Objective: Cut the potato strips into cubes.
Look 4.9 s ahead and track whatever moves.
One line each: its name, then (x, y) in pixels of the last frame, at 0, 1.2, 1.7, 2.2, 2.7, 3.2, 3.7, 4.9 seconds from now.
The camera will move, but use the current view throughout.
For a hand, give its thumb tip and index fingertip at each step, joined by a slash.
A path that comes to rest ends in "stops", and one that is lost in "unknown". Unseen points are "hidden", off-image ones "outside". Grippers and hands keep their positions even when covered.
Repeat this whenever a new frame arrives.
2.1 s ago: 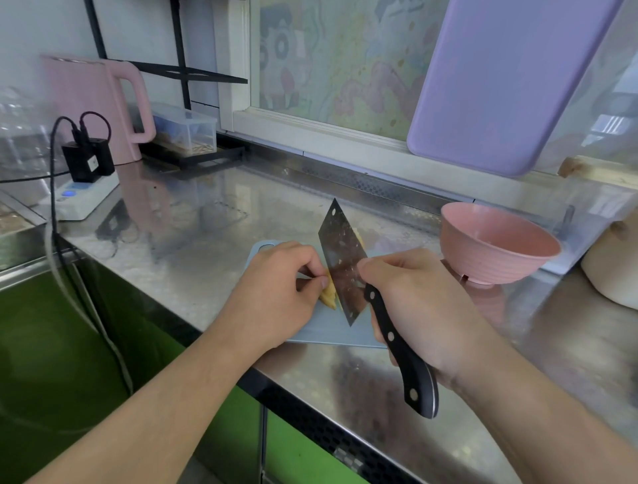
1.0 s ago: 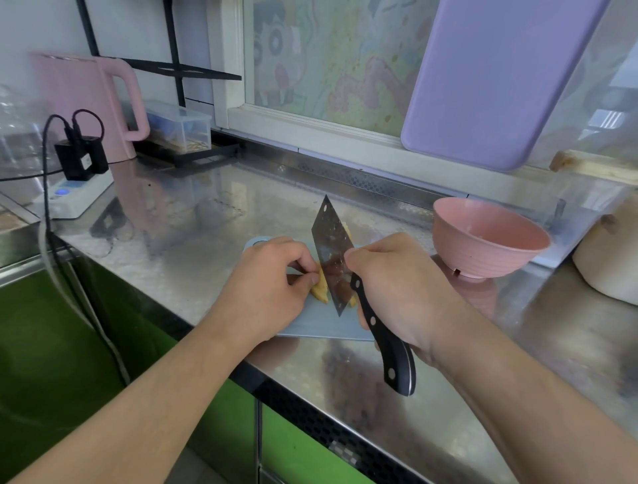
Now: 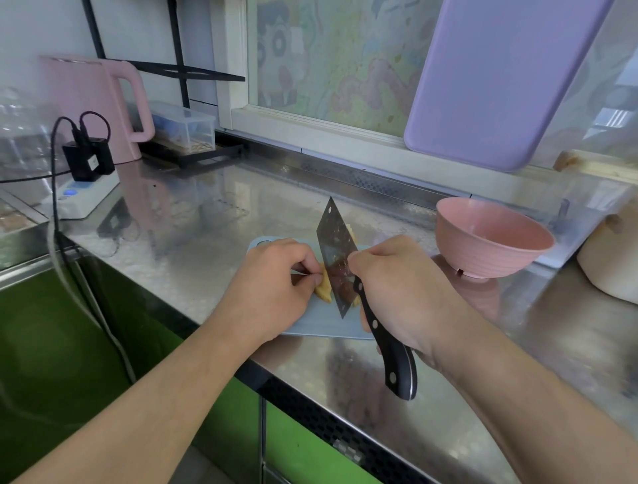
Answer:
cleaver with black handle: (351, 275) (362, 279) (344, 288) (338, 290) (331, 283) (338, 277) (378, 256) (402, 283)
bunch of potato strips: (323, 286) (331, 283) (318, 288) (329, 278) (340, 269) (349, 272) stops
left hand: (317, 276)/(320, 282) (322, 284)/(323, 280) (309, 276)/(313, 278) (313, 280)/(313, 281) (311, 280)/(315, 280) (307, 262)/(314, 262) (375, 205)/(370, 226) (361, 260)/(365, 258)
right hand: (359, 262)/(372, 292) (372, 260)/(385, 300) (356, 271)/(371, 306) (345, 273)/(353, 295) (331, 304)/(336, 319) (339, 289)/(331, 298) (375, 265)/(376, 258) (421, 299)/(413, 283)

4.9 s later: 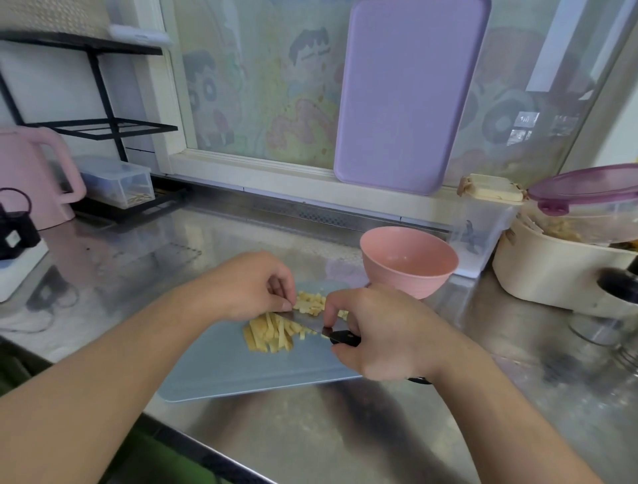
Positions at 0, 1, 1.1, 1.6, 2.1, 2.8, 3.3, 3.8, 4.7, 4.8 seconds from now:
cleaver with black handle: (321, 329) (327, 329) (325, 330) (328, 315) (322, 324) (343, 294) (342, 295) (333, 298) (328, 304) (328, 304)
bunch of potato strips: (271, 332) (271, 332) (271, 332) (271, 332) (271, 332) (286, 314) (284, 315) (270, 322) (270, 329) (271, 328)
left hand: (290, 307)/(292, 306) (322, 315)/(328, 307) (319, 311)/(326, 306) (243, 239)/(263, 237) (295, 281)/(303, 303) (298, 308)/(278, 294) (294, 315)/(275, 294) (280, 323)/(276, 290) (284, 328)/(264, 301) (285, 327)/(268, 299)
right hand: (338, 342)/(330, 328) (341, 341)/(332, 326) (340, 342)/(329, 328) (339, 329)/(339, 321) (337, 335)/(324, 323) (346, 297)/(351, 302) (346, 296)/(350, 301) (338, 300)/(341, 307) (334, 303)/(334, 308) (333, 302)/(334, 308)

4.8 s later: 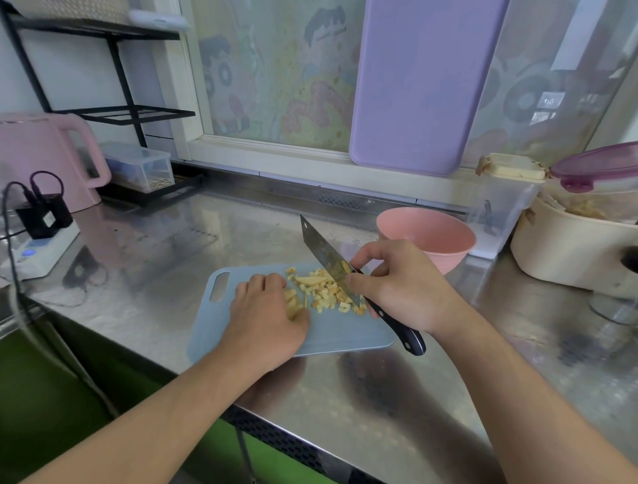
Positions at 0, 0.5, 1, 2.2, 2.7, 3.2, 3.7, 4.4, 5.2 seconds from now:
cleaver with black handle: (347, 277) (341, 279) (342, 277) (339, 282) (338, 281) (340, 276) (338, 281) (307, 298) (283, 275)
bunch of potato strips: (292, 301) (283, 300) (289, 299) (268, 305) (276, 299) (275, 300) (273, 302) stops
left hand: (305, 301)/(287, 276) (289, 299)/(291, 278) (295, 306)/(305, 296) (267, 313)/(269, 292) (298, 305)/(300, 289) (305, 282)/(305, 292) (290, 310)/(279, 282) (282, 307)/(275, 283) (276, 319)/(270, 295)
right hand: (353, 275)/(353, 281) (347, 277)/(349, 283) (348, 275)/(349, 281) (343, 279)/(345, 288) (343, 280)/(345, 286) (346, 276)/(346, 282) (343, 280)/(345, 286) (313, 296)/(319, 305) (292, 294)/(301, 300)

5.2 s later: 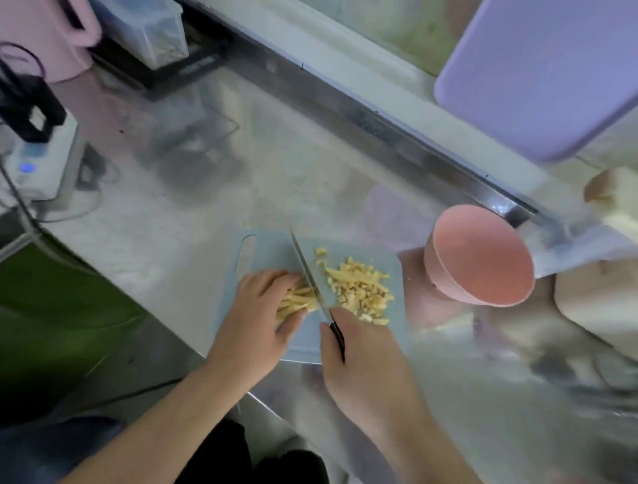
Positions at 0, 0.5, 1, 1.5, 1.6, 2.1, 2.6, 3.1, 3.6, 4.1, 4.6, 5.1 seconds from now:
cleaver with black handle: (321, 299) (322, 283) (324, 277) (329, 278) (330, 278) (326, 284) (328, 284) (326, 285) (330, 277) (315, 275) (316, 282) (319, 270)
bunch of potato strips: (297, 301) (292, 303) (292, 302) (294, 295) (294, 297) (302, 295) (297, 291) (302, 289) (302, 293) (302, 296) (302, 296) (293, 295)
left hand: (301, 313)/(298, 282) (307, 307)/(301, 290) (307, 316)/(300, 278) (302, 309)/(300, 272) (306, 316)/(301, 276) (313, 313)/(300, 280) (301, 306)/(292, 278) (303, 299)/(292, 269) (293, 289)/(295, 281) (298, 290)/(294, 293) (297, 287)/(293, 292) (296, 285)/(293, 277)
right hand: (326, 326)/(335, 344) (340, 320)/(337, 322) (349, 319)/(359, 336) (346, 319)/(355, 337) (349, 320)/(359, 339) (342, 328)/(350, 345) (346, 327)/(362, 345) (341, 327)/(356, 348) (347, 318)/(358, 345) (329, 306)/(329, 331) (329, 323)/(341, 350) (332, 313)/(338, 336)

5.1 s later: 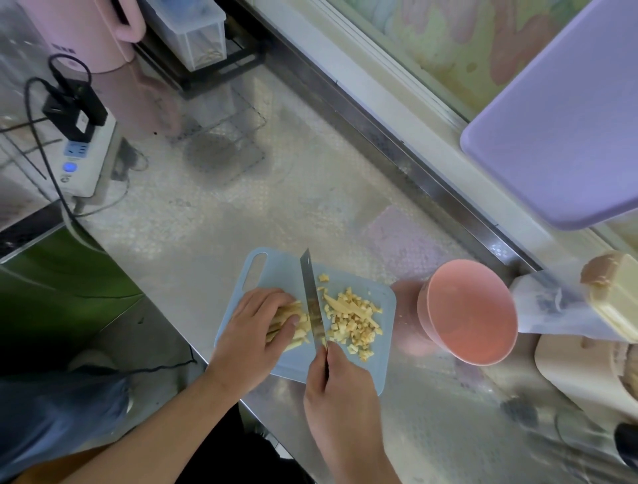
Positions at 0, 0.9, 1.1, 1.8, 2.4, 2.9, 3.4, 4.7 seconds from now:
cleaver with black handle: (315, 311) (309, 321) (308, 322) (316, 316) (310, 322) (297, 322) (293, 312) (302, 306)
left hand: (294, 317)/(292, 307) (291, 316)/(285, 318) (291, 316)/(285, 318) (292, 329)/(289, 307) (293, 340)/(289, 310) (284, 339)/(279, 320) (284, 338)/(277, 326) (287, 320)/(286, 317)
right hand: (319, 351)/(320, 374) (315, 359)/(320, 389) (312, 361)/(318, 392) (319, 355)/(321, 379) (315, 361)/(319, 392) (300, 361)/(305, 389) (295, 349)/(294, 359) (302, 346)/(301, 366)

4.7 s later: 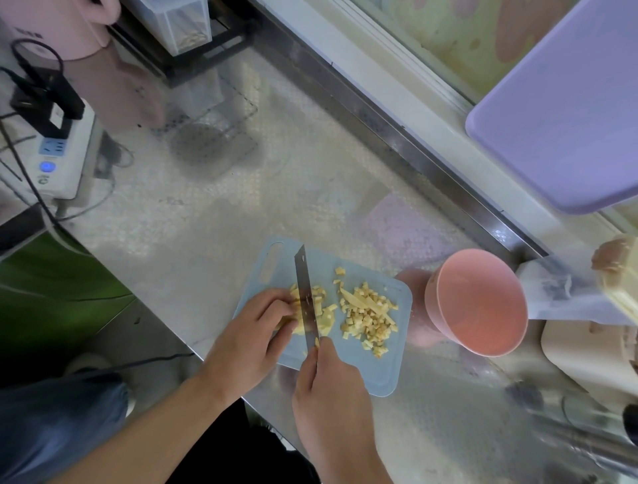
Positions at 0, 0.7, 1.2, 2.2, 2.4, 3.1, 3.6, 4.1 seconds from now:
cleaver with black handle: (309, 307) (311, 299) (306, 304) (305, 295) (309, 301) (294, 304) (296, 302) (288, 311)
bunch of potato strips: (301, 313) (299, 312) (294, 312) (296, 312) (294, 313) (289, 318) (286, 316) (281, 318)
left hand: (293, 322)/(291, 317) (291, 324)/(292, 314) (289, 320)/(288, 317) (286, 317)/(289, 314) (282, 318)/(286, 310) (281, 314)/(280, 312) (276, 311)/(279, 310) (269, 323)/(272, 318)
right hand: (312, 348)/(311, 370) (312, 338)/(311, 356) (304, 343)/(302, 357) (306, 335)/(305, 352) (308, 340)/(308, 361) (296, 344)/(293, 359) (296, 338)/(294, 356) (290, 351)/(291, 375)

